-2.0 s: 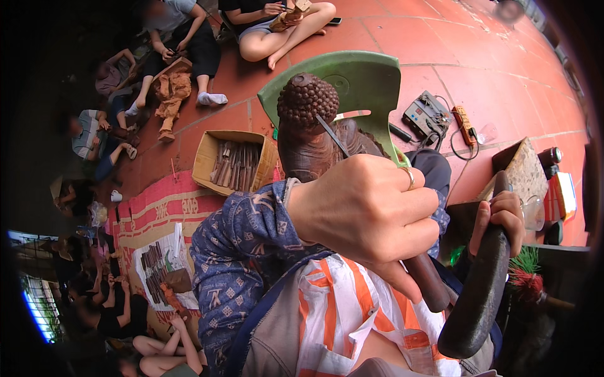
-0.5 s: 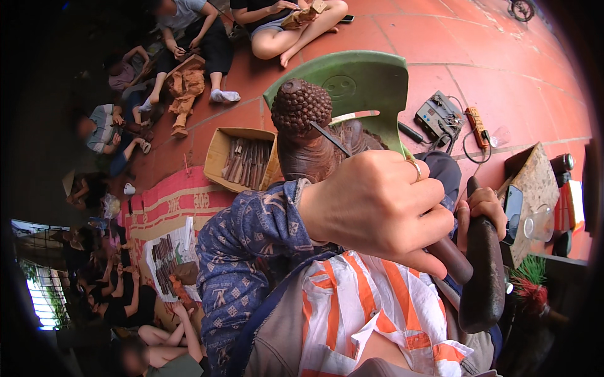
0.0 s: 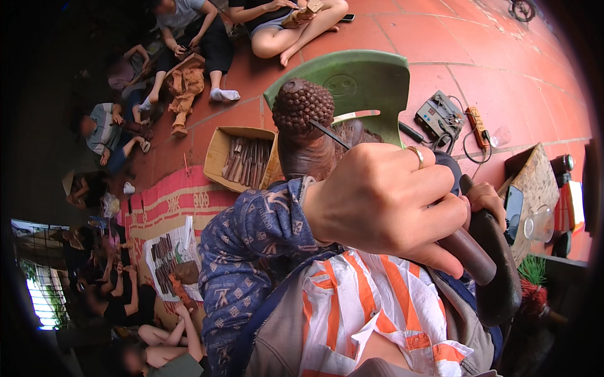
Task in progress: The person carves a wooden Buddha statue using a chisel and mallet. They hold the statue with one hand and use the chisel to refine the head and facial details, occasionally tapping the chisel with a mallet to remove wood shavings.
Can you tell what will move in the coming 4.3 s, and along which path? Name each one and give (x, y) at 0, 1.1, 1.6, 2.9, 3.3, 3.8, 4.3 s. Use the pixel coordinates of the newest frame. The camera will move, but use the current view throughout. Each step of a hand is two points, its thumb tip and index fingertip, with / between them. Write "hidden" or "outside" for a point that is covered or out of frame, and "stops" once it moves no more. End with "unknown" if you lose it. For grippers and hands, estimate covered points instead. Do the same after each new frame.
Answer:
wooden-handled carving chisel: (462, 248) (507, 172) (518, 166) (531, 183) (545, 182) (404, 169) (520, 221)
dark wooden mallet: (493, 254) (524, 206) (532, 200) (560, 210) (583, 176) (468, 213) (525, 147)
left hand: (445, 259)/(429, 210) (483, 185)/(467, 152) (498, 190)/(473, 145) (516, 216)/(480, 156) (527, 217)/(491, 155) (409, 209)/(401, 182) (466, 230)/(497, 196)
right hand: (457, 202)/(470, 205) (465, 189)/(491, 166) (481, 188)/(488, 166) (495, 186)/(521, 156) (516, 173)/(527, 164) (404, 235)/(420, 224) (463, 188)/(471, 179)

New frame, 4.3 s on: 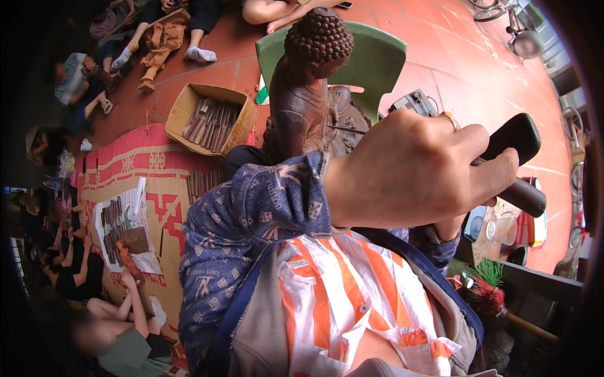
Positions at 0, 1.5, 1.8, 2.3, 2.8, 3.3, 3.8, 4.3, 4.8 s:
wooden-handled carving chisel: (514, 192) (512, 112) (518, 121) (525, 143) (537, 169) (530, 156) (542, 134) (439, 262) (392, 275)
dark wooden mallet: (508, 143) (496, 159) (499, 164) (510, 181) (525, 195) (516, 191) (529, 190) (431, 143) (489, 266)
left hand: (459, 200)/(496, 165) (493, 124)/(475, 93) (501, 131)/(483, 97) (497, 160)/(480, 118) (505, 180)/(492, 140) (499, 173)/(482, 127) (516, 156)/(495, 103) (405, 239)/(428, 238) (415, 287)/(378, 219)
right hand: (443, 170)/(451, 164) (468, 158)/(470, 154) (472, 160)/(474, 153) (475, 168)/(473, 173) (472, 185)/(485, 170) (479, 173)/(476, 170) (491, 173)/(495, 161) (409, 165)/(419, 156) (463, 204)/(484, 205)

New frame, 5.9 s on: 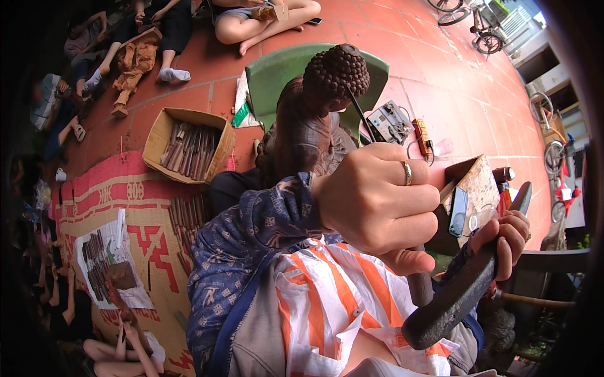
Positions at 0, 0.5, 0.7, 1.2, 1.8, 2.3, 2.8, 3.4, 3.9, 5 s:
wooden-handled carving chisel: (419, 281) (426, 284) (432, 279) (433, 266) (426, 275) (371, 295) (405, 254) (509, 204) (536, 176) (548, 137)
dark wooden mallet: (467, 283) (473, 286) (481, 284) (483, 278) (488, 296) (465, 322) (484, 290) (529, 221) (563, 211) (544, 176)
left hand: (433, 268)/(402, 217) (436, 291)/(404, 237) (428, 289)/(405, 234) (430, 288)/(410, 216) (405, 314)/(404, 215) (385, 298)/(357, 215) (386, 278)/(397, 211) (490, 222)/(488, 173) (511, 196)/(498, 151) (520, 162)/(513, 117)
right hand: (493, 219)/(503, 244) (498, 215)/(511, 235) (496, 210)/(511, 228) (494, 206)/(509, 224) (503, 213)/(522, 235) (518, 230)/(535, 269) (506, 204)/(523, 227) (484, 189)/(500, 178) (500, 186)/(515, 160) (509, 164)/(520, 151)

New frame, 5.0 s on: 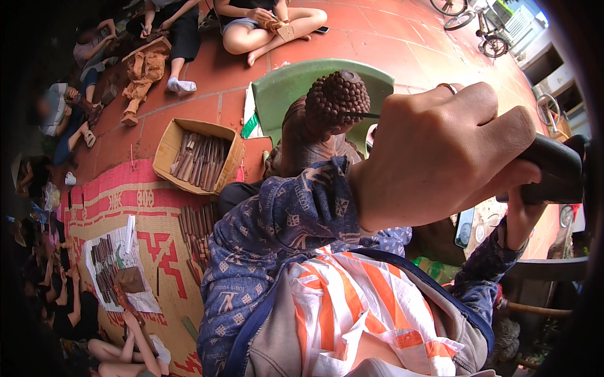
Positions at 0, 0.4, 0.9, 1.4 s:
wooden-handled carving chisel: (545, 156) (515, 209) (313, 227) (313, 208)
dark wooden mallet: (547, 187) (552, 206) (450, 187) (362, 280)
left hand: (516, 181)/(510, 137) (482, 206)/(487, 188) outside/(331, 357) (320, 342)/(318, 289)
right hand: (512, 176)/(523, 162) (502, 181)/(518, 181) (401, 207)/(414, 202) (375, 276)/(372, 259)

